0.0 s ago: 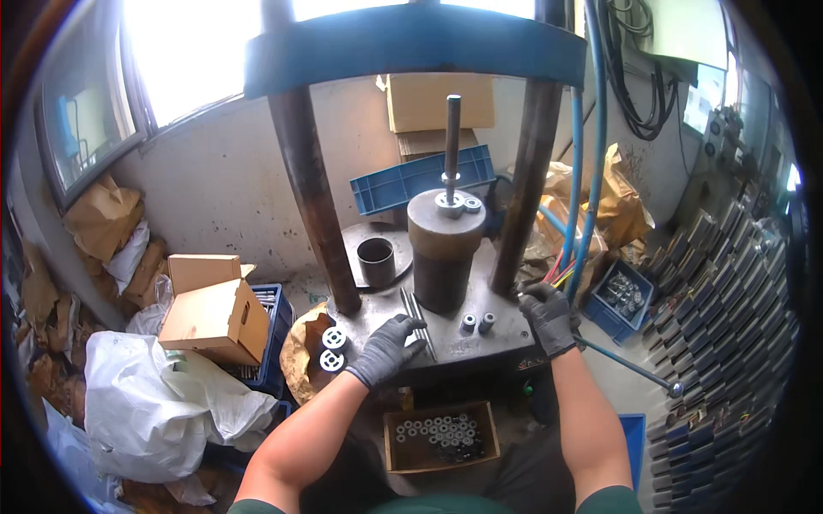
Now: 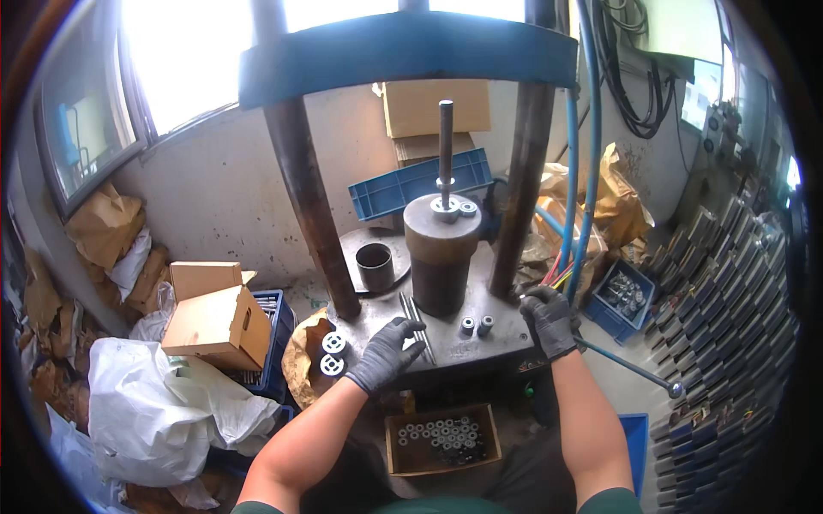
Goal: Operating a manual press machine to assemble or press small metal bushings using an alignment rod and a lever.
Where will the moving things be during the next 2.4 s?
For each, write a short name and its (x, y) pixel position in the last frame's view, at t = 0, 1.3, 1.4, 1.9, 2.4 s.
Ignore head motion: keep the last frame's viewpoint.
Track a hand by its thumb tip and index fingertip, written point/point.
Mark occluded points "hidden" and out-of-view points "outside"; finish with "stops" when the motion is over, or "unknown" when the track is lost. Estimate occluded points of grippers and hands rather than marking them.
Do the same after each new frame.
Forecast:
long steel alignment rod: (445, 154) (437, 159) (436, 160) (405, 168) (418, 166)
left hand: (423, 344)/(422, 326) (453, 178)/(441, 180) (451, 178)/(440, 181) (436, 169)/(431, 172) (443, 170)/(438, 173)
right hand: (520, 299)/(520, 296) (459, 209)/(459, 206) stops

